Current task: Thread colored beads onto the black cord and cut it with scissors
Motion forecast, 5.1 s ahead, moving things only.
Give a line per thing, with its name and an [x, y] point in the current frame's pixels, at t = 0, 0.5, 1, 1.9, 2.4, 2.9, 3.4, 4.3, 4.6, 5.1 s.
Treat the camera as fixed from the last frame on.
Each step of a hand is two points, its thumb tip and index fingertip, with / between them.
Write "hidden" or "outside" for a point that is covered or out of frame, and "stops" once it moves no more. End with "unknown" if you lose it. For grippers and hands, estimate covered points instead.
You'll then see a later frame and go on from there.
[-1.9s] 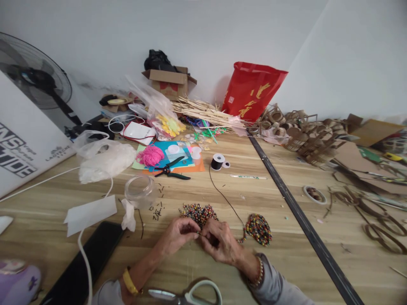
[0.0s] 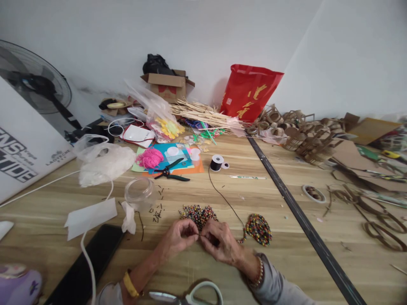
black cord with threaded beads: [242, 240] [217, 240] [213, 243] [241, 241] stops
left hand: [201, 239]/[197, 237] [199, 239]/[194, 235] [196, 240]/[193, 238] [193, 243]/[193, 242] [195, 243]/[195, 242] [199, 240]/[198, 237] stops
right hand: [202, 238]/[203, 242] [210, 220]/[209, 221] [220, 240]/[220, 242] [197, 241]/[199, 244] [199, 240]/[199, 245] [202, 236]/[201, 242] stops

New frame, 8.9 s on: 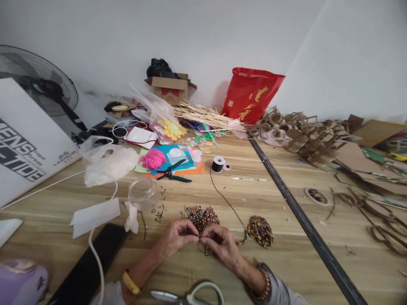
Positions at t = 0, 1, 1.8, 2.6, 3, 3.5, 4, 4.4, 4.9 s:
black cord with threaded beads: [244, 241] [244, 241] [245, 241] [245, 237] [246, 236] [245, 238] [246, 241] [228, 248] [223, 246]
left hand: [201, 241]/[197, 236] [203, 244]/[197, 241] [204, 249]/[197, 248] [202, 247]/[195, 247] [201, 249]/[195, 247] [201, 245]/[199, 239] [204, 244]/[200, 248] [198, 265]/[184, 296] unknown
right hand: [201, 239]/[203, 243] [198, 247]/[200, 245] [199, 253]/[202, 251] [208, 257]/[214, 252] [210, 238]/[208, 237] [203, 244]/[205, 247] [201, 250]/[204, 248] [238, 246]/[235, 242] [229, 231]/[229, 231]

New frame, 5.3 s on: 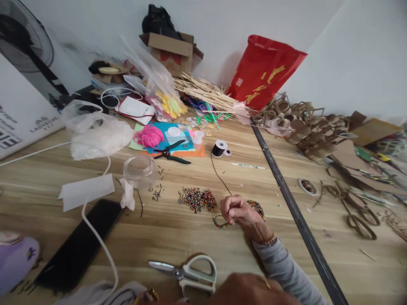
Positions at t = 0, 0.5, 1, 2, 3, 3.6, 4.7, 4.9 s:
black cord with threaded beads: [221, 225] [220, 222] [221, 224] [223, 225] [223, 225] [223, 224] [246, 215] [246, 215]
right hand: [229, 214]/[226, 213] [225, 225]/[222, 223] [214, 214]/[214, 216] [213, 205]/[213, 205] [214, 206]/[214, 209] [210, 216]/[213, 217] stops

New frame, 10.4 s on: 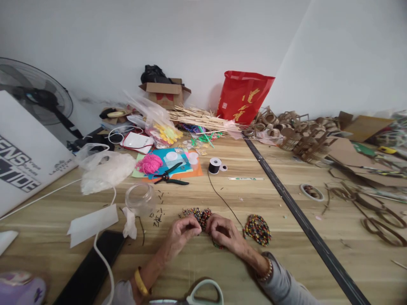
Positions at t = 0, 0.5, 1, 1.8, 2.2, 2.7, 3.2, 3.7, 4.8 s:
left hand: [203, 229]/[200, 235] [201, 230]/[199, 235] [205, 235]/[204, 239] [195, 235]/[198, 237] [195, 233]/[198, 236] [195, 232]/[197, 235] [195, 230]/[199, 233] [197, 230]/[200, 233] [202, 234]/[201, 230]
right hand: [211, 234]/[214, 239] [210, 234]/[206, 232] [205, 238]/[206, 238] [204, 234]/[205, 234] [205, 233]/[206, 233] [205, 233]/[206, 233] [205, 232]/[207, 231] [205, 232]/[206, 230] [205, 234]/[206, 236]

